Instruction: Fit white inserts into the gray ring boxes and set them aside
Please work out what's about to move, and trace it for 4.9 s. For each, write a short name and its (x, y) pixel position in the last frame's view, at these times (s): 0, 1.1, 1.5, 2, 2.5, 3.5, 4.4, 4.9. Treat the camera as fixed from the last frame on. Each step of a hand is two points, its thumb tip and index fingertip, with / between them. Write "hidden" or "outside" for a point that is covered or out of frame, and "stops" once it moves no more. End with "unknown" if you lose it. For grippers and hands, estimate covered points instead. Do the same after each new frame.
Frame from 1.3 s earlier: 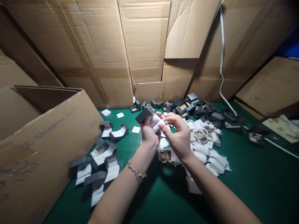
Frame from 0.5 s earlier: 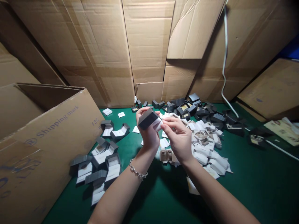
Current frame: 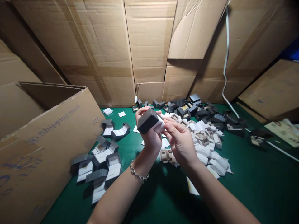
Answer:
gray ring box: (150, 123) (151, 118) (155, 116) (158, 117) (163, 117) (166, 120) (161, 117) (156, 116)
flat white lid insert: hidden hidden hidden hidden hidden hidden (160, 114) (154, 128)
white ring cushion insert: (158, 126) (157, 123) (160, 123) (161, 124) (163, 125) (163, 126) (160, 125) (158, 119)
left hand: (152, 114)/(147, 112) (153, 113)/(148, 112) (159, 113)/(153, 112) (163, 113)/(160, 113) (164, 110)/(158, 108) unknown
right hand: (164, 124)/(163, 121) (162, 122)/(163, 125) (164, 121)/(164, 119) (165, 121)/(168, 112) (171, 119)/(170, 118) (168, 123)/(163, 122) (169, 126)/(161, 121) (167, 133)/(162, 111)

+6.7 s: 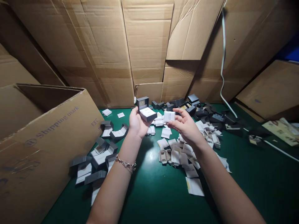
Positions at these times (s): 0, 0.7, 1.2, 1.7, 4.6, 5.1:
gray ring box: (146, 110) (166, 124) (169, 122) (173, 122) (106, 161) (106, 161)
white ring cushion insert: (148, 112) (167, 123) (169, 124) (174, 128) (105, 163) (105, 163)
left hand: (138, 107)/(147, 103) (162, 112)/(169, 116) (166, 115)/(170, 116) (172, 121)/(174, 117) unknown
right hand: (168, 122)/(173, 111) (176, 114)/(178, 108) (176, 113)/(178, 112) (177, 113)/(177, 109) (136, 116)/(135, 109) (136, 109)/(137, 106)

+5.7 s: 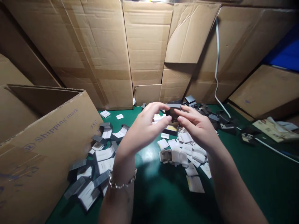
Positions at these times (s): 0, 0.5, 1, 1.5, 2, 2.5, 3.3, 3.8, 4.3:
gray ring box: (172, 118) (171, 118) (161, 108) (167, 111) (176, 114) (179, 115) stops
flat white lid insert: hidden hidden hidden (167, 131) (188, 116) (180, 123) (178, 124) (177, 121) (178, 117)
left hand: (171, 120)/(170, 112) (178, 123)/(177, 109) (169, 115)/(163, 99) (173, 122)/(163, 113) (181, 130)/(169, 117) (187, 134)/(175, 117) (185, 131)/(174, 118) (187, 134)/(172, 119) (187, 133)/(174, 113)
right hand: (178, 116)/(173, 109) (184, 117)/(173, 112) (167, 137)/(167, 134) (171, 132)/(168, 132) (181, 117)/(181, 119) (182, 123)/(173, 122) (179, 125)/(172, 123) (178, 120)/(178, 120) (176, 116)/(188, 103)

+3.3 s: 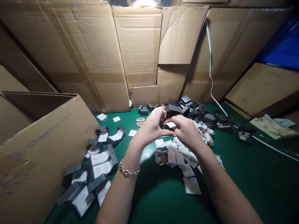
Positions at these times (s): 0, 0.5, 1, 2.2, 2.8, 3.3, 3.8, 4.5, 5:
gray ring box: (171, 117) (170, 116) (172, 115) (179, 122) (171, 125) (156, 116) (147, 112) (161, 118) (167, 122)
flat white lid insert: (171, 125) (170, 122) (169, 118) hidden hidden hidden (147, 113) (167, 115) (167, 117)
left hand: (177, 132)/(165, 120) (178, 135)/(164, 121) (177, 134)/(165, 114) (173, 124)/(171, 114) (174, 126)/(172, 118) (163, 122)/(161, 114) (142, 107)/(150, 108) (152, 107)/(164, 110) (169, 119)/(169, 116)
right hand: (172, 126)/(164, 125) (170, 121)/(170, 121) (168, 118)/(181, 104) (172, 116)/(176, 117) (166, 123)/(163, 118) (166, 119)/(167, 107) unknown

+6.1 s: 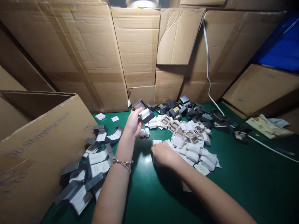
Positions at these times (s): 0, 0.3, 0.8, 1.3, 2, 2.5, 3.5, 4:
gray ring box: (143, 111) (146, 111) (157, 112) (158, 111) (159, 110) (163, 112) (165, 114) (161, 112)
white ring cushion insert: (157, 157) (161, 131) (169, 113) (167, 116) (166, 115) (169, 118) (169, 122) (165, 118)
left hand: (143, 108)/(142, 106) (143, 106)/(142, 105) (156, 109)/(151, 100) (160, 110)/(154, 100) (162, 110)/(156, 101) (165, 111)/(159, 102) (167, 113)/(161, 102) (162, 111)/(156, 101)
right hand: (158, 161)/(151, 156) (161, 136)/(157, 128) (171, 117)/(177, 109) (167, 119)/(170, 112) (167, 119)/(169, 113) (164, 121)/(170, 117) (160, 124)/(167, 108) (165, 121)/(165, 114)

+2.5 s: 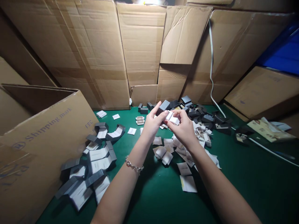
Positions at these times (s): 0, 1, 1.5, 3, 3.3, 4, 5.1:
gray ring box: (165, 111) (168, 113) (163, 111) (160, 117) (157, 112) (154, 114) (163, 118)
white ring cushion insert: (172, 118) (172, 121) (168, 117) (161, 121) (162, 119) (164, 121) (160, 128)
left hand: (168, 110)/(162, 101) (170, 112)/(164, 101) (165, 110)/(158, 100) (163, 117)/(161, 113) (162, 110)/(159, 109) (164, 111)/(161, 109) (164, 123)/(163, 119)
right hand: (166, 120)/(172, 116) (162, 123)/(169, 108) (167, 120)/(167, 113) (169, 121)/(165, 119) (166, 123)/(164, 117) (167, 120)/(163, 115) (162, 126)/(158, 128)

